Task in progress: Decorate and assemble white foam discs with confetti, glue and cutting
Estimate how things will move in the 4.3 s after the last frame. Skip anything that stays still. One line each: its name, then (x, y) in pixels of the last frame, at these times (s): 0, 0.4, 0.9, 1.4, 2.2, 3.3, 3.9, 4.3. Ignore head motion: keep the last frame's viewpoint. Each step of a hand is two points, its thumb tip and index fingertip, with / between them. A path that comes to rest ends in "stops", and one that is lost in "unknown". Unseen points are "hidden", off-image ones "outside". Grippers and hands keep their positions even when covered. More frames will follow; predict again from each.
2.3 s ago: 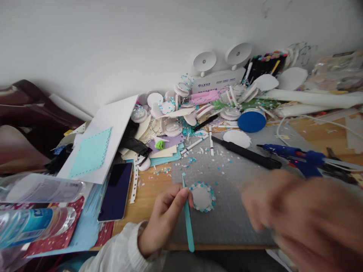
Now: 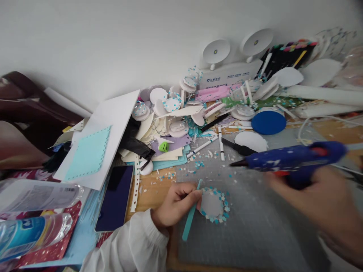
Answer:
blue hot glue gun: hidden (259, 173) (257, 176) (256, 177) (258, 177) hidden hidden (333, 165)
left hand: (204, 190)/(197, 212) (204, 190)/(196, 212) (205, 190)/(196, 214) (205, 192)/(196, 215) (205, 192)/(198, 215) (201, 188)/(200, 211) (198, 187)/(202, 206) (195, 183)/(195, 204)

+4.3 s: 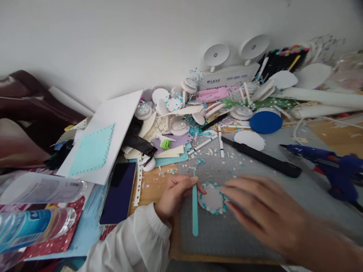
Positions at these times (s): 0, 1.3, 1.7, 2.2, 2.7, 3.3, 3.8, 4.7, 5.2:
teal tweezers: (195, 203) (229, 165) (226, 168) (225, 168) (225, 168) (225, 168) (225, 168) (222, 168) (221, 168)
left hand: (196, 177)/(196, 197) (222, 226)/(216, 185) (223, 228)/(218, 186) (222, 227)/(217, 187) (223, 227)/(216, 186) (224, 227)/(217, 186) (223, 225)/(217, 185) stops
right hand: (235, 203)/(221, 196) (224, 169)/(220, 170) (220, 171)/(217, 173) (219, 172)/(217, 174) (221, 172)/(218, 172) (220, 171)/(218, 173) (220, 173)/(218, 175) (217, 169)/(218, 175) (217, 170)/(216, 175)

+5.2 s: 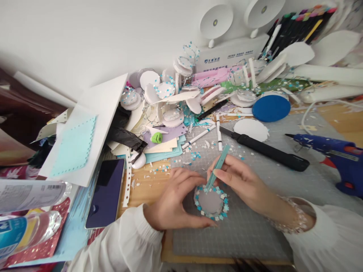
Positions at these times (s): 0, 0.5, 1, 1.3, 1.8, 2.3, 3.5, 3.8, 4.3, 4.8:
teal tweezers: (218, 167) (216, 164) (225, 159) (222, 167) (223, 178) (223, 179) (234, 155) (245, 161) (234, 197) (239, 234)
white foam disc with blue and white confetti rings: (211, 202) (211, 202) (211, 202) (211, 202) (211, 202) (211, 202) (211, 202) (209, 200) (202, 191) (211, 176)
left hand: (217, 227)/(212, 185) (217, 229)/(212, 187) (217, 230)/(212, 183) (190, 180)/(195, 173) (190, 178)/(188, 182) (192, 188)/(186, 191) (194, 186)/(193, 180) (204, 191)/(203, 192) (199, 193)/(202, 192) (205, 204)/(205, 188)
right hand: (213, 169)/(212, 174) (215, 164)/(212, 168) (225, 162)/(221, 160) (216, 173)/(217, 168) (213, 184)/(209, 178) (217, 186)/(212, 183) (231, 151)/(230, 157) (234, 153)/(237, 163) (210, 200)/(215, 202) (220, 196)/(214, 201)

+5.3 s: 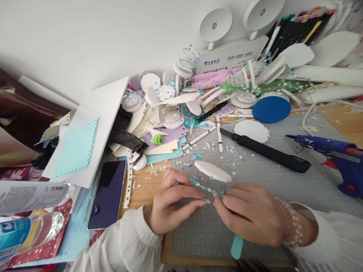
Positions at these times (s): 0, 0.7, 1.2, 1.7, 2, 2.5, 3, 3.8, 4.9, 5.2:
teal tweezers: (238, 243) (252, 195) (236, 176) (235, 180) (234, 185) (235, 186) (234, 188) (255, 162) (219, 168) (223, 169)
white foam disc with blue and white confetti rings: (212, 180) (207, 172) (202, 191) (207, 200) (207, 203) (208, 202) (204, 200) (204, 204) (209, 205) (209, 205)
left hand: (205, 205)/(204, 197) (199, 196)/(192, 172) (215, 224)/(204, 173) (199, 196)/(200, 188) (197, 193)/(199, 194) (197, 196)/(201, 196) (194, 193)/(199, 196) (215, 239)/(214, 187) (185, 167)/(188, 161) (185, 167)/(187, 167)
right hand: (221, 204)/(214, 208) (218, 186)/(223, 195) (210, 185)/(219, 193) (209, 194)/(222, 199) (209, 199)/(221, 204) (209, 196)/(222, 202) (207, 198)/(222, 204) (236, 149)/(223, 167) (206, 169)/(206, 167) (207, 169)/(208, 168)

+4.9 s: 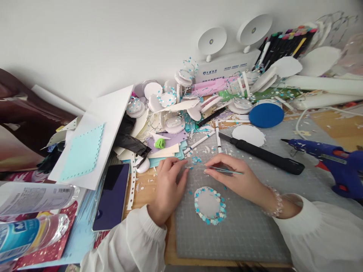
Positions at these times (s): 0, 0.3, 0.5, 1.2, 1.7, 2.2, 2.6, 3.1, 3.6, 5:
teal tweezers: (218, 170) (222, 170) (219, 171) (220, 173) (220, 171) (228, 171) (225, 176) (225, 176) (225, 176) (177, 206)
left hand: (186, 169)/(189, 163) (186, 169)/(189, 169) (182, 166)/(184, 166) (174, 168)/(176, 165) (193, 179)/(195, 175) (192, 182)/(199, 182) (194, 183)/(198, 187) (195, 184)/(199, 188) (196, 185)/(199, 188) (182, 180)/(179, 199)
right hand: (206, 170)/(207, 169) (208, 170)/(209, 169) (206, 171)/(208, 170) (206, 171)/(205, 174) (209, 170)/(211, 176) (216, 172)/(214, 172) (214, 177)/(214, 177) (215, 176)/(216, 180) (214, 176)/(216, 182) unknown

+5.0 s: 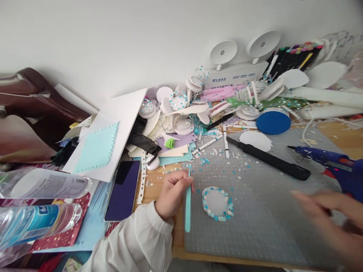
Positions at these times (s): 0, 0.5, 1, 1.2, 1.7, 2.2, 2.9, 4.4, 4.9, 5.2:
teal tweezers: (188, 199) (187, 201) (189, 203) (190, 204) (192, 205) (192, 206) (192, 206) (196, 208) (197, 208) (199, 204)
blue hot glue gun: (337, 164) (297, 161) (265, 159) (254, 158) (251, 167) (249, 167) (249, 168) hidden hidden (343, 168)
left hand: (194, 176)/(190, 194) (201, 180)/(189, 196) (204, 184)/(190, 200) (205, 185)/(189, 201) (207, 190)/(186, 198) (208, 190)/(186, 198) (209, 190)/(185, 198) (209, 187)/(198, 204) (208, 187)/(202, 204) (203, 182)/(205, 199)

